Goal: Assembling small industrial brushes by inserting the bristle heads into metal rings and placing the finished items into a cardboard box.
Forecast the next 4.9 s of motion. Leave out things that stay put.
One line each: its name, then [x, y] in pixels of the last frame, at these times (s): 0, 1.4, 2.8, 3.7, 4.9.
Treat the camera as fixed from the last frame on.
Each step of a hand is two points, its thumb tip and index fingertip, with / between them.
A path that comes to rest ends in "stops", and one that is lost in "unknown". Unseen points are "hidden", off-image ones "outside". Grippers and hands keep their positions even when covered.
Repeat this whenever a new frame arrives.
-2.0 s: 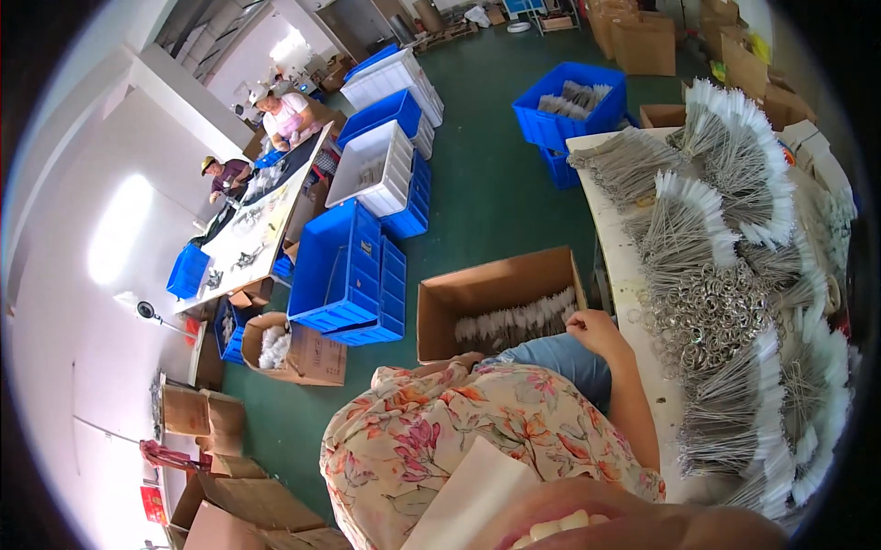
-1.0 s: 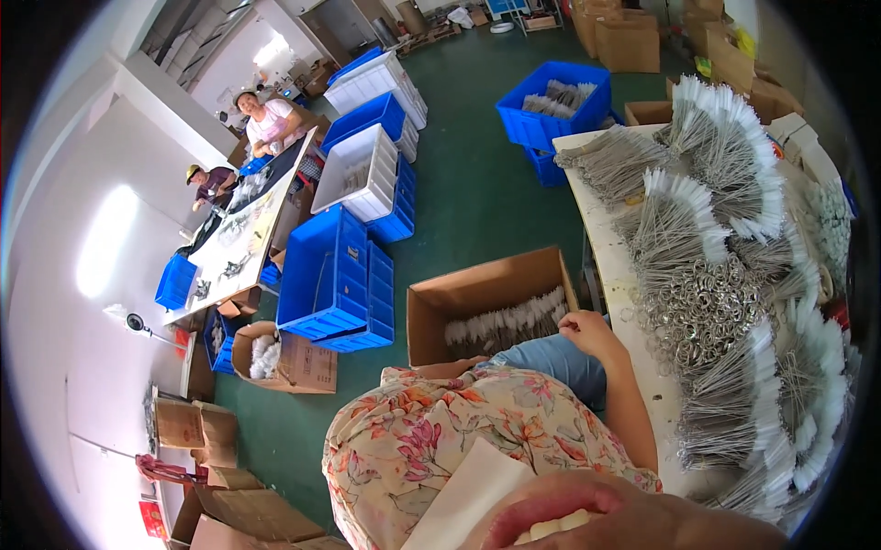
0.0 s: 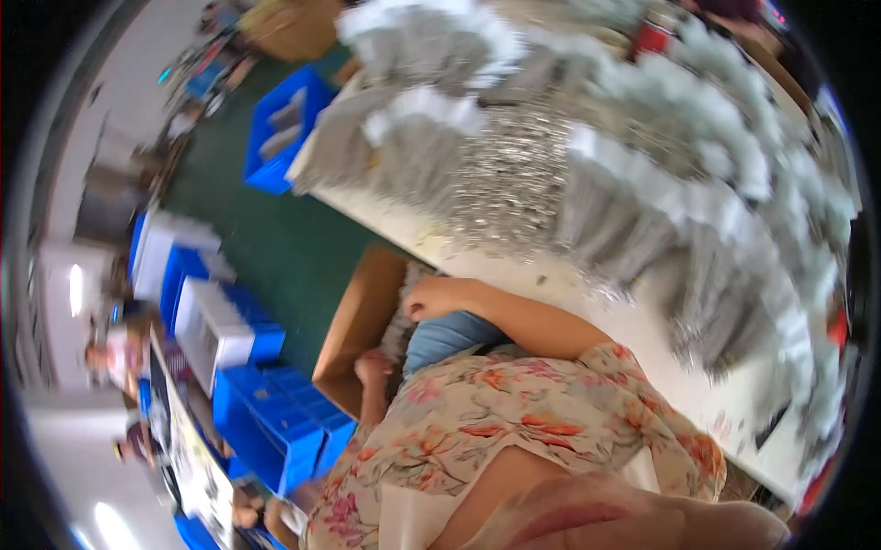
left hand: [379, 347]/[384, 350] [555, 73]/[543, 70] [526, 35]/[531, 33] [451, 176]/[468, 179] [563, 309]/[574, 297]
right hand: [418, 319]/[415, 315] [633, 108]/[637, 108] [811, 240]/[810, 242] [810, 196]/[814, 204] [643, 344]/[644, 340]

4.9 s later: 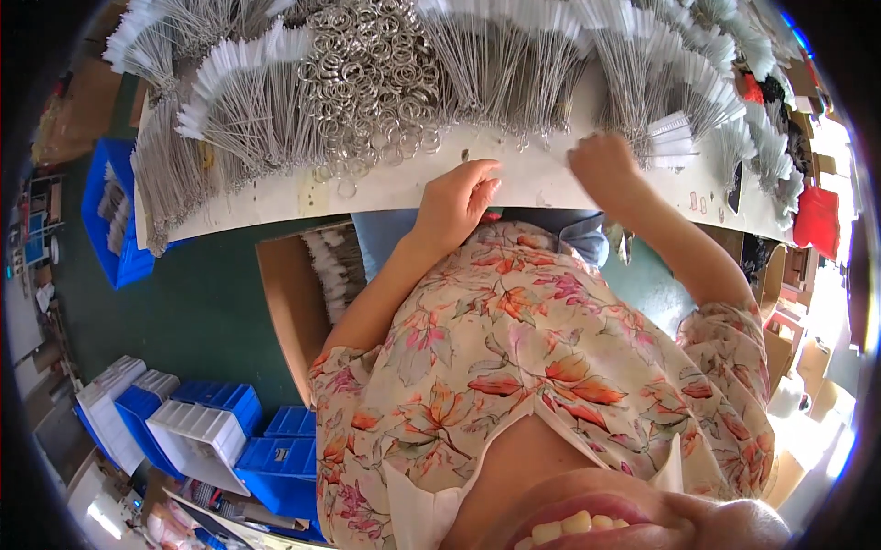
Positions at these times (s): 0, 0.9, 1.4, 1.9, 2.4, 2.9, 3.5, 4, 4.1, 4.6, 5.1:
bunch of white-bristled wire brushes: [652, 143] [618, 141] [582, 140] [571, 131] [436, 131] [552, 165] stops
small metal ring: hidden [397, 101] [456, 112] [436, 131] [440, 119] [459, 188] [451, 184] stops
bunch of assorted wire brushes: hidden hidden hidden hidden hidden hidden hidden hidden hidden [107, 102] [142, 73]
left hand: [493, 186]/[496, 167] [401, 99]/[401, 102] [437, 110]/[442, 89] [428, 139]/[431, 99] [422, 134]/[433, 90] [261, 84]/[243, 86] [225, 53]/[219, 58] [164, 161]/[158, 170] [159, 167]/[153, 174] [121, 130]/[119, 133] [150, 100]/[159, 95]
right hand: [589, 167]/[588, 163] [498, 135]/[490, 133] [483, 147]/[478, 132] [465, 157]/[461, 140] [462, 120]/[450, 125] [476, 172]/[472, 168] [543, 5]/[540, 10] [633, 68]/[636, 69] [630, 68]/[631, 67] [643, 61]/[645, 64] [744, 133]/[745, 135]

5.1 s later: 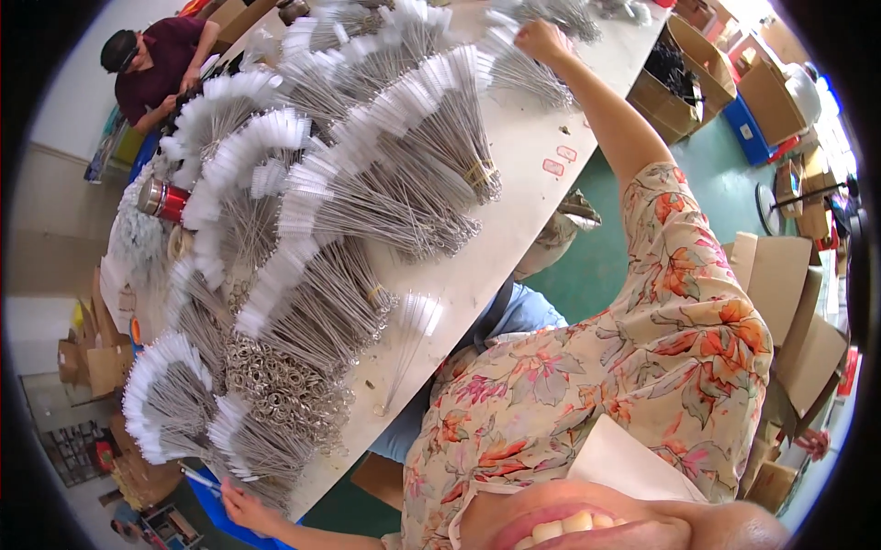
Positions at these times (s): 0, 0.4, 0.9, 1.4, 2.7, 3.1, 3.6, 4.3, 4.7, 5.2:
bunch of white-bristled wire brushes: [413, 338] [413, 338] [413, 338] hidden [418, 324] [349, 415] [318, 429] [319, 455] [337, 482] [357, 545]
small metal ring: [380, 410] [380, 410] hidden hidden [353, 410] [333, 432] [305, 442] [298, 464] [315, 498] outside
bunch of assorted wire brushes: [202, 480] [233, 417] [248, 334] [392, 393] [415, 331] [370, 407] [322, 435] [318, 458] [335, 485] [357, 547]
left hand: [222, 488]/[222, 479] [238, 430]/[248, 419] [309, 338]/[308, 317] [349, 343]/[331, 346] [362, 406]/[360, 407] [337, 426]/[325, 412] [319, 434]/[291, 426] [300, 460]/[296, 450] [302, 493]/[298, 480] outside/[321, 545]
right hand: [515, 36]/[520, 34] [516, 46]/[519, 44] [354, 71]/[336, 85] [312, 298]/[305, 314] [390, 390]/[386, 388] [370, 406]/[376, 407] [313, 428]/[318, 426] [321, 449]/[316, 445] [326, 479]/[325, 477] [348, 504]/[338, 504]

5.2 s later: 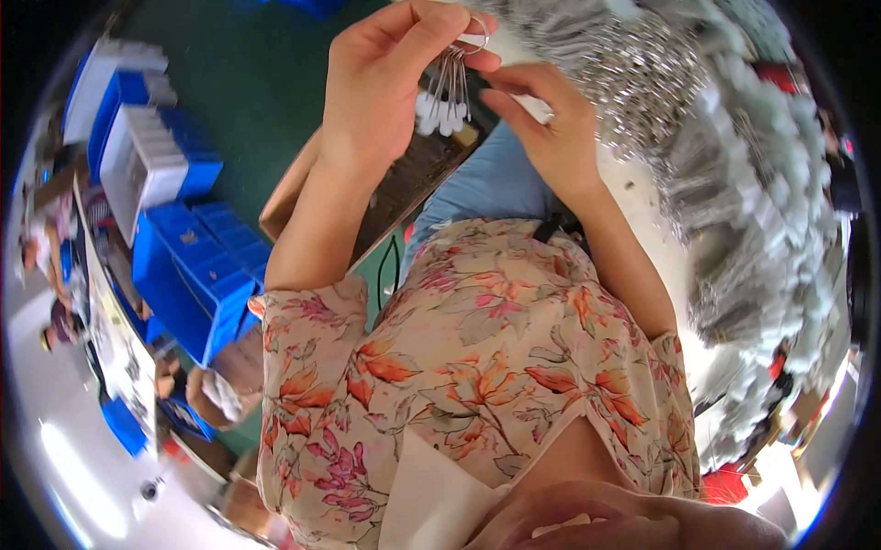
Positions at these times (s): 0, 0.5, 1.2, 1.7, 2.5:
bunch of white-bristled wire brushes: [446, 96] [375, 172] hidden hidden hidden
bunch of assorted wire brushes: [446, 96] [375, 172] hidden hidden hidden
left hand: [438, 13]/[466, 23] [436, 157]/[434, 158] [349, 186]/[349, 187] unknown
right hand: [498, 96]/[502, 81] [529, 146]/[527, 145] [548, 156]/[548, 153] [786, 165]/[787, 158] [789, 127]/[785, 127]

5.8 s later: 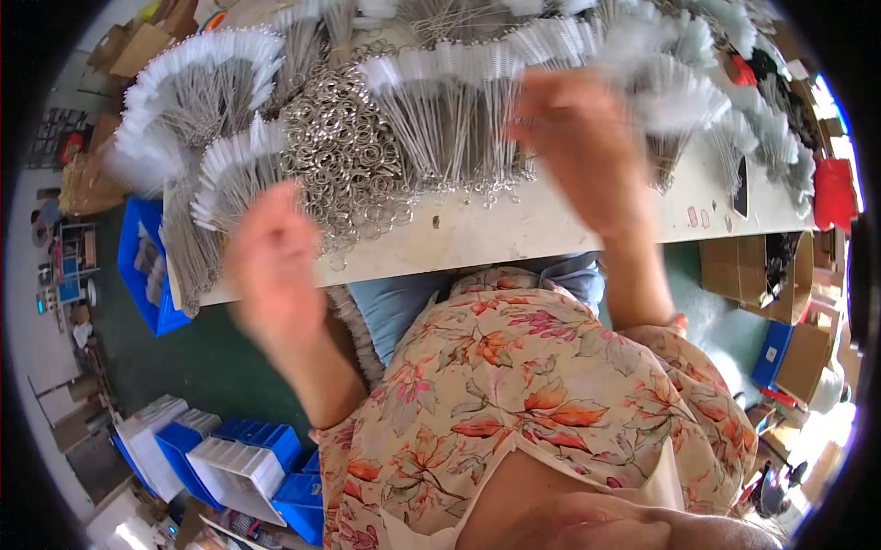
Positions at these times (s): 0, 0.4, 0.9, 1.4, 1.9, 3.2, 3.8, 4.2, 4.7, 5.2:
bunch of white-bristled wire brushes: [158, 176] [428, 141] [442, 240] [459, 264] [611, 208] [531, 204] [519, 210] [519, 195] [385, 239] [549, 204]
small metal ring: hidden hidden hidden hidden [357, 209] [395, 221] [382, 249] [375, 250] [373, 233] [457, 244]
left hand: [247, 255]/[260, 227] [439, 189]/[437, 177] [444, 223]/[440, 211] [464, 290]/[451, 241] [360, 218]/[362, 208] [393, 221]/[391, 199] [374, 245]/[372, 227] [381, 261]/[360, 223] [370, 246]/[361, 209] [183, 250]/[178, 258]
right hand: [623, 103]/[606, 103] [407, 180]/[396, 177] [456, 144]/[430, 153] [463, 265]/[458, 269] [529, 225]/[532, 226] [424, 254]/[418, 244] [415, 276]/[409, 266] [413, 273]/[409, 266] [397, 233]/[392, 226] [481, 239]/[472, 235]

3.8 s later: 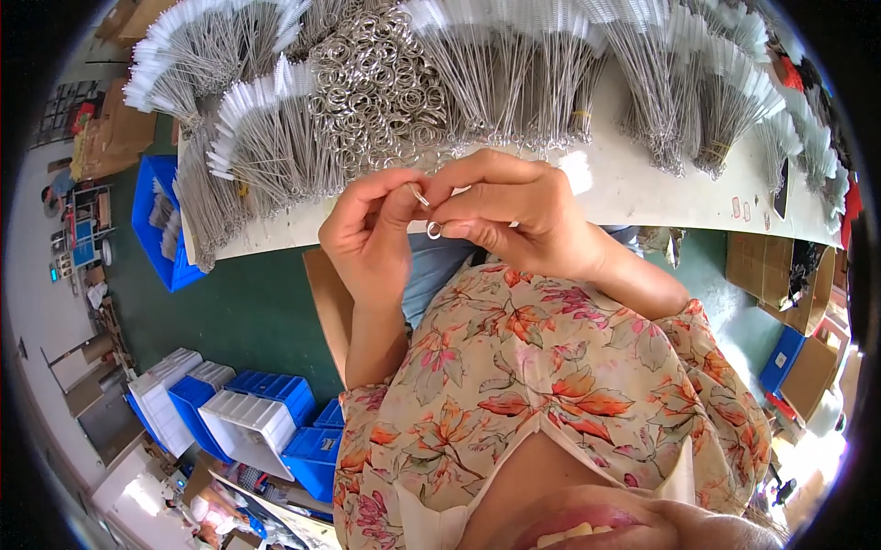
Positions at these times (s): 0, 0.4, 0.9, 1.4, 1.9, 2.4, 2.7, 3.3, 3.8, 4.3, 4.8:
bunch of white-bristled wire brushes: [570, 175] [572, 158] [420, 186] [591, 174] [579, 182] stops
small metal ring: [418, 197] [412, 196] [410, 178] [492, 201] [497, 203] [497, 203] [497, 203] [497, 203] [497, 203] [497, 203] hidden
bunch of assorted wire brushes: hidden hidden hidden hidden hidden hidden hidden [188, 94] [256, 54] [401, 13] [430, 149]
left hand: [408, 192]/[408, 172] [414, 209]/[397, 166] [403, 192]/[398, 150] [197, 191]/[191, 199] [209, 192]/[206, 198] [250, 171]/[253, 183] [254, 166]/[249, 175] [203, 117]/[203, 120] [259, 91]/[266, 77] [400, 65]/[428, 67] [544, 75]/[533, 54]
right hand: [452, 229]/[447, 218] [450, 226]/[448, 218] [437, 180]/[431, 173] [517, 198]/[508, 193] [507, 31]/[519, 25] outside/[540, 2] outside [667, 51]/[670, 52] unknown

